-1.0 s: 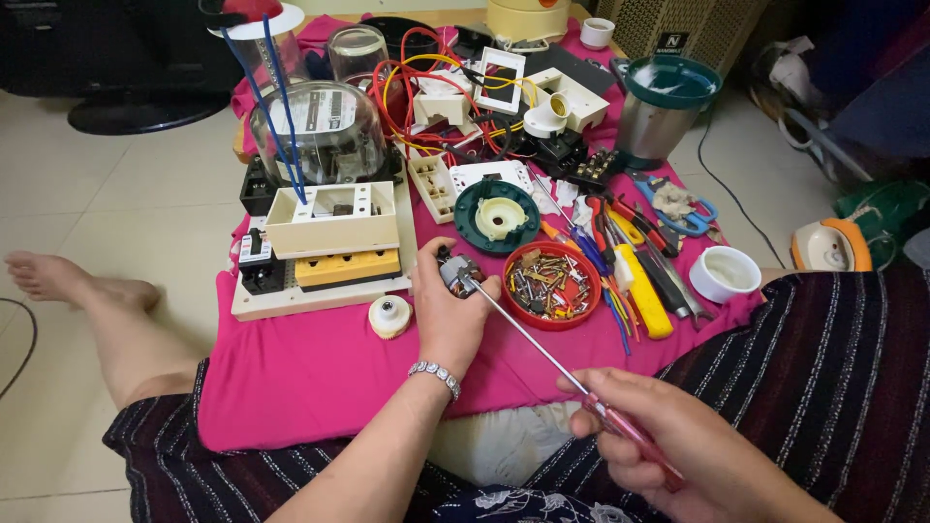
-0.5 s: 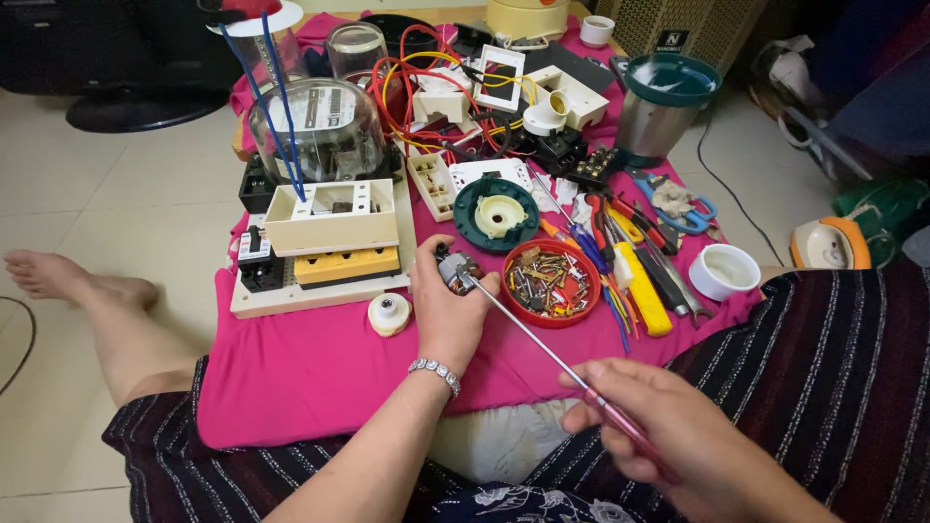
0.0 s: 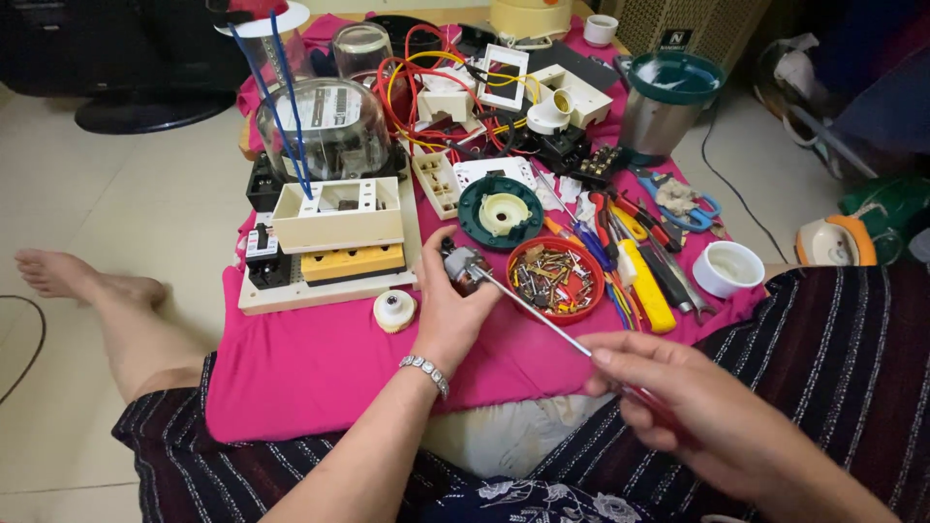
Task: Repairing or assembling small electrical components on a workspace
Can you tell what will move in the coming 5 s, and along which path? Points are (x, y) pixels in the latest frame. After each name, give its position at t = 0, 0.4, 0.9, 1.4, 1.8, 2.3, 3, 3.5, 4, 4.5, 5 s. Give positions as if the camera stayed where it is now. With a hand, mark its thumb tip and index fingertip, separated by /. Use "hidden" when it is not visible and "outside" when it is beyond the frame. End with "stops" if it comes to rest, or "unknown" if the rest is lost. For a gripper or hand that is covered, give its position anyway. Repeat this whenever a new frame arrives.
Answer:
long screwdriver with red handle: (575, 344) (584, 339) (583, 352) (582, 370) (580, 365) (577, 367) (565, 349) (571, 365) (574, 362) (569, 361) (565, 352)
left hand: (493, 285)/(453, 229) (444, 247)/(464, 232) stops
right hand: (604, 355)/(579, 359) (616, 359)/(592, 351) (614, 373)/(592, 356) (591, 400)/(579, 362) (592, 393)/(587, 386) (583, 397)/(589, 396) (599, 354)/(572, 363) (598, 356)/(572, 379) (597, 352)/(577, 380) (591, 356)/(557, 358) (588, 365)/(569, 365)

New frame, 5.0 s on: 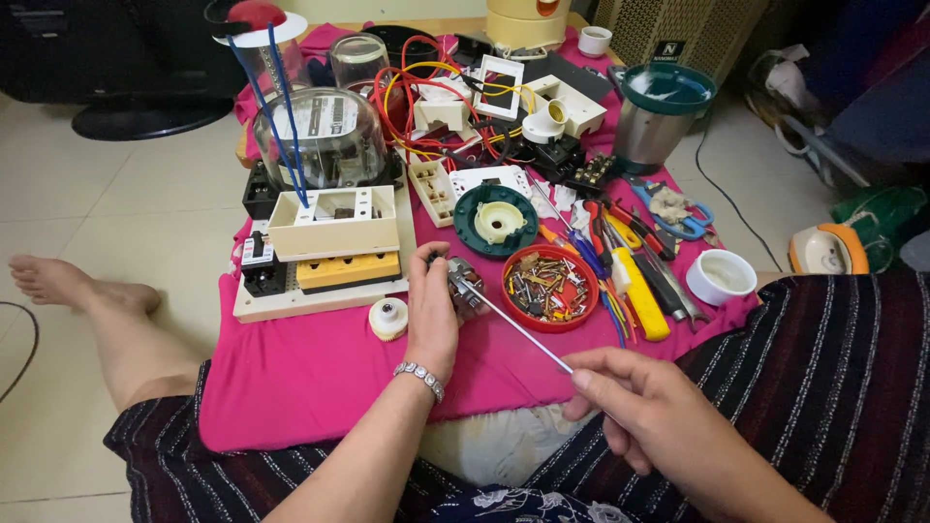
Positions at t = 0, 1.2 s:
right hand: (583, 375)/(564, 375) (580, 374)/(529, 379)

